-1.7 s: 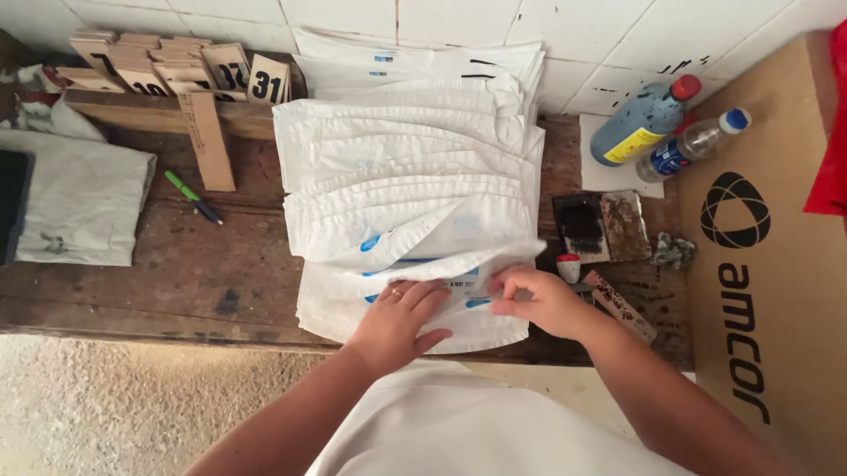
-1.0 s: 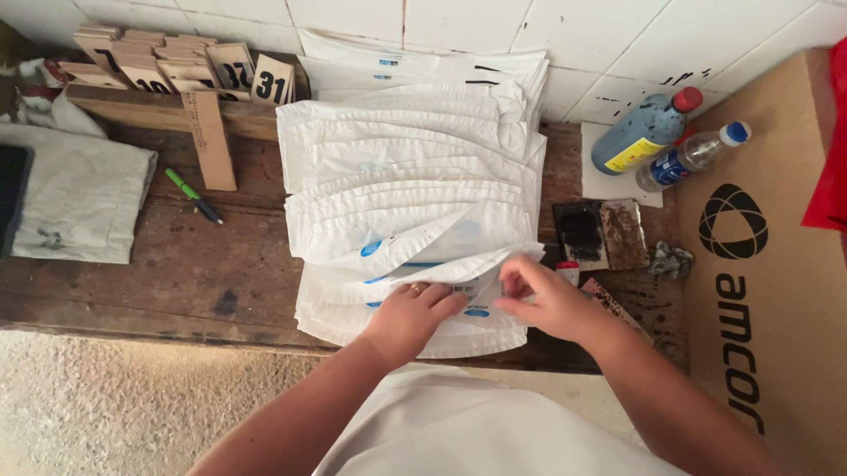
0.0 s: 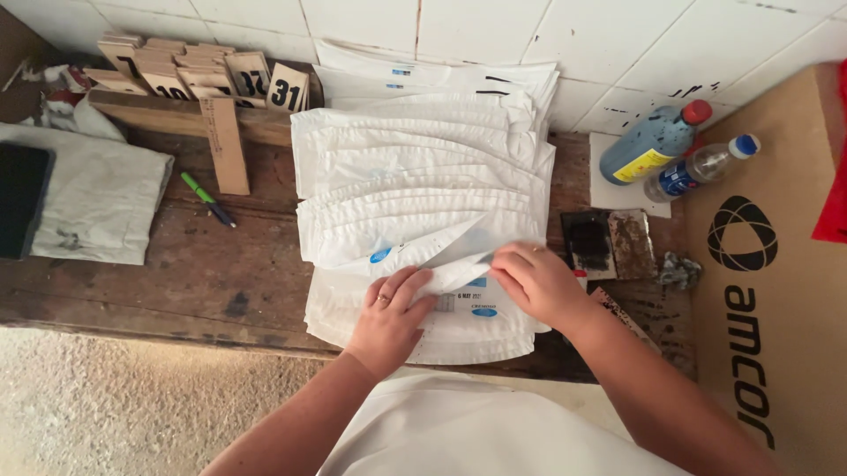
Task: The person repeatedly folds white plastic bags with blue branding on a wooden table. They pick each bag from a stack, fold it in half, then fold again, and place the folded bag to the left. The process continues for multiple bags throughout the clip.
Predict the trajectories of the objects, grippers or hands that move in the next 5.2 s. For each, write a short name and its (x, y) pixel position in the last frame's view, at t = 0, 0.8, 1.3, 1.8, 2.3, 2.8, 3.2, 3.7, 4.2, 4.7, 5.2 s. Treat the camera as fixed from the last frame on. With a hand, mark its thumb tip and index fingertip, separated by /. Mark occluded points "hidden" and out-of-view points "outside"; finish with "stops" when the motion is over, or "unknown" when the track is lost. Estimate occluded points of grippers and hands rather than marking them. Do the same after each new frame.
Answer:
left hand: (422, 314)/(431, 301) (422, 331)/(430, 313) (403, 318)/(427, 263) (393, 310)/(442, 268) (401, 299)/(426, 292) (414, 292)/(434, 233) (416, 282)/(431, 207) (400, 310)/(429, 270) (405, 283)/(416, 287) (402, 315)/(415, 313) (403, 306)/(442, 242)
right hand: (491, 270)/(491, 271) (493, 271)/(494, 261) (515, 268)/(502, 257) (491, 266)/(490, 269) (506, 230)/(505, 228) (516, 234)/(522, 233) (521, 259)/(527, 256) (500, 233)/(508, 195) (519, 240)/(518, 240) (496, 230)/(516, 231) (511, 297)/(512, 297)

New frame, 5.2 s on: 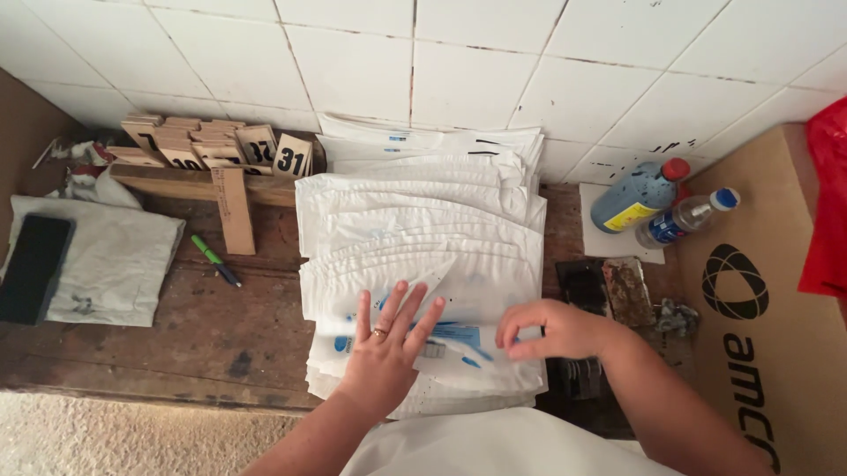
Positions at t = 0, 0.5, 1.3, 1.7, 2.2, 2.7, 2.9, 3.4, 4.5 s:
left hand: (403, 363)/(439, 303) (395, 364)/(424, 317) (400, 374)/(424, 360) (396, 361)/(449, 319) (404, 345)/(435, 311) (405, 348)/(435, 323) (411, 354)/(436, 317) (402, 347)/(425, 338) (394, 364)/(432, 310)
right hand: (509, 355)/(510, 355) (504, 273)/(520, 286) (508, 301)/(497, 299) (501, 372)/(504, 364) (507, 301)/(510, 302) (497, 299)/(505, 261) (493, 301)/(507, 302) (506, 303)/(501, 264) (504, 307)/(501, 305)

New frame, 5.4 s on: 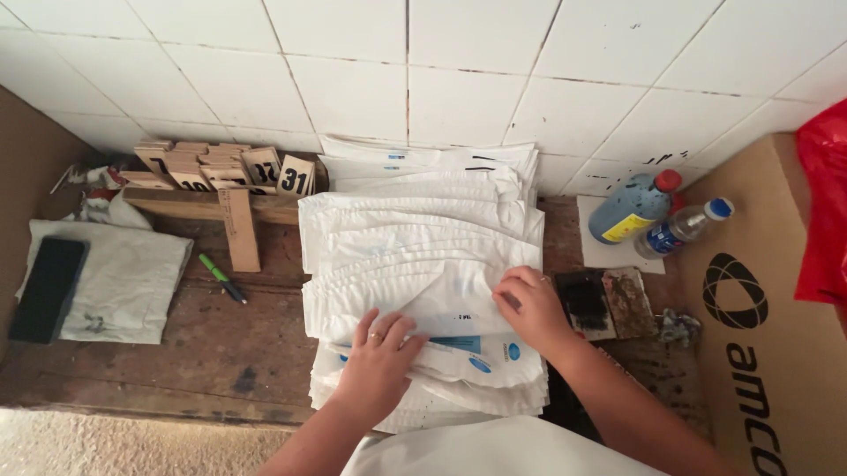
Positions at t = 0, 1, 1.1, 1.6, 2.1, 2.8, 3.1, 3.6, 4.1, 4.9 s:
left hand: (399, 370)/(422, 337) (397, 366)/(456, 344) (399, 360)/(448, 323) (399, 362)/(446, 324) (401, 367)/(446, 316) (402, 369)/(447, 327) (412, 370)/(435, 330) (405, 354)/(440, 316) (411, 361)/(434, 316) (405, 383)/(428, 350)
right hand: (495, 295)/(496, 294) (503, 330)/(502, 323) (503, 349)/(500, 340) (506, 307)/(510, 306) (505, 298)/(508, 296) (494, 297)/(504, 297) (500, 302)/(501, 291) (501, 314)/(508, 304) (509, 325)/(496, 307) (495, 305)/(499, 281)

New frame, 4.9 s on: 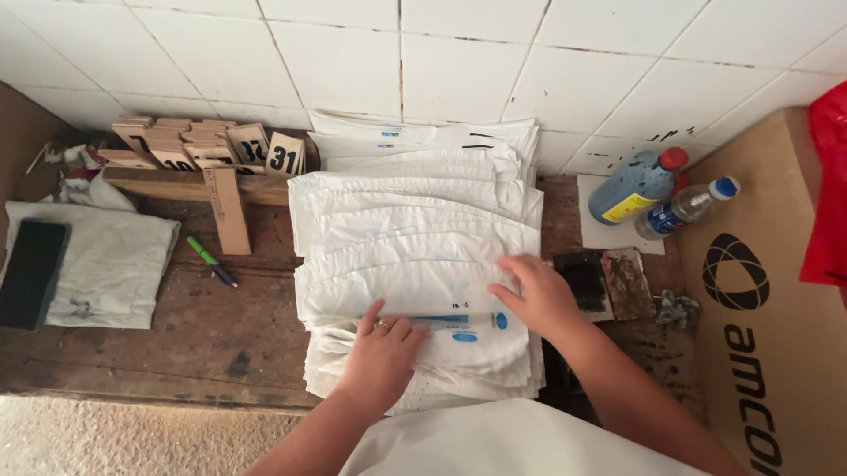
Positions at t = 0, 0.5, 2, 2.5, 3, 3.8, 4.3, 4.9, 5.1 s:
left hand: (401, 366)/(424, 333) (413, 361)/(425, 293) (401, 353)/(437, 318) (404, 363)/(435, 332) (416, 339)/(439, 276) (410, 331)/(418, 334) (406, 384)/(429, 370) (407, 380)/(428, 369) (388, 384)/(418, 346)
right hand: (493, 287)/(497, 263) (495, 310)/(501, 314) (486, 270)/(487, 269) (487, 267)/(485, 257) (497, 274)/(497, 284) (505, 272)/(506, 274) (502, 272)/(505, 271) (515, 297)/(512, 267) (519, 337)/(497, 321)

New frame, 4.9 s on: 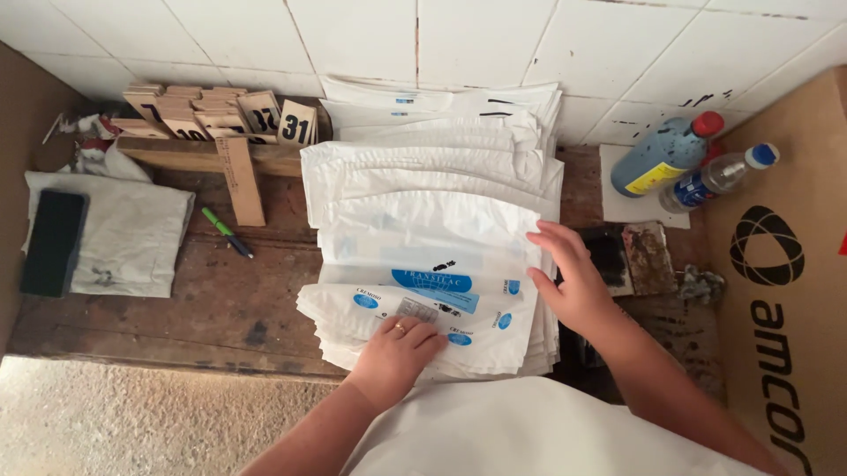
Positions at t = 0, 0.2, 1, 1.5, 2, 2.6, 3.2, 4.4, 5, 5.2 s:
white plastic bag with blue branding: (439, 315) (442, 314) (433, 314) (429, 280) (422, 265) (431, 292) (422, 284) (392, 190) (200, 236) (199, 245)
stack of white plastic bags: (437, 262) (437, 262) (427, 269) (433, 263) (431, 260) (429, 266) (430, 261) (428, 288) (431, 244) (433, 267)
left hand: (421, 351)/(442, 341) (402, 354)/(432, 318) (360, 347)/(401, 318) (394, 352)/(421, 312) (411, 327)/(418, 319) (378, 336)/(399, 284) (396, 325)/(412, 317) (397, 331)/(417, 322) (409, 332)/(422, 315) (411, 335)/(421, 319)
right hand: (532, 269)/(529, 239) (535, 310)/(512, 294) (524, 294)/(528, 296) (532, 246)/(531, 243) (539, 244)/(535, 239) (523, 298)/(523, 302) (465, 281)/(447, 268) (430, 130)/(405, 107) (231, 321)/(179, 278) (277, 266)/(267, 234)

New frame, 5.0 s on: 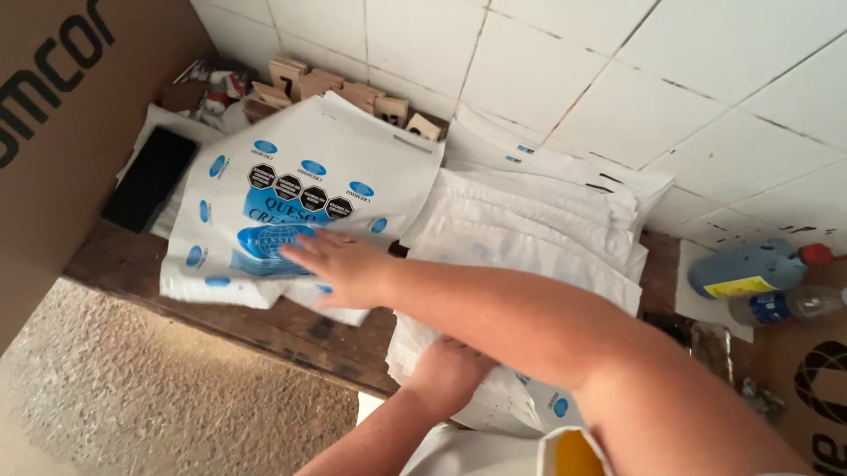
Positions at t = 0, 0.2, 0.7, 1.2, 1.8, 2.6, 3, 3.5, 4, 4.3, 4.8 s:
stack of white plastic bags: (516, 284) (512, 306) (502, 317) (527, 295) (519, 298) (535, 299) (523, 297) (533, 299) (519, 299) (515, 299) (527, 302)
left hand: (473, 363)/(490, 350) (475, 366)/(488, 354) (456, 379)/(484, 370) (478, 348)/(546, 317) (498, 354)/(531, 335) (512, 348)/(572, 337) (507, 348)/(529, 342) (508, 352)/(572, 333) (491, 377)/(521, 369) (485, 386)/(516, 385) (516, 373)/(561, 368)
right hand: (317, 304)/(282, 248) (394, 265)/(385, 232) outside (612, 310)/(608, 306) (606, 302)/(624, 284) (593, 363)/(565, 342) (611, 304)/(611, 302) (573, 371)/(566, 370) (609, 307)/(611, 305) (604, 312)/(607, 313) (596, 335)/(610, 340)

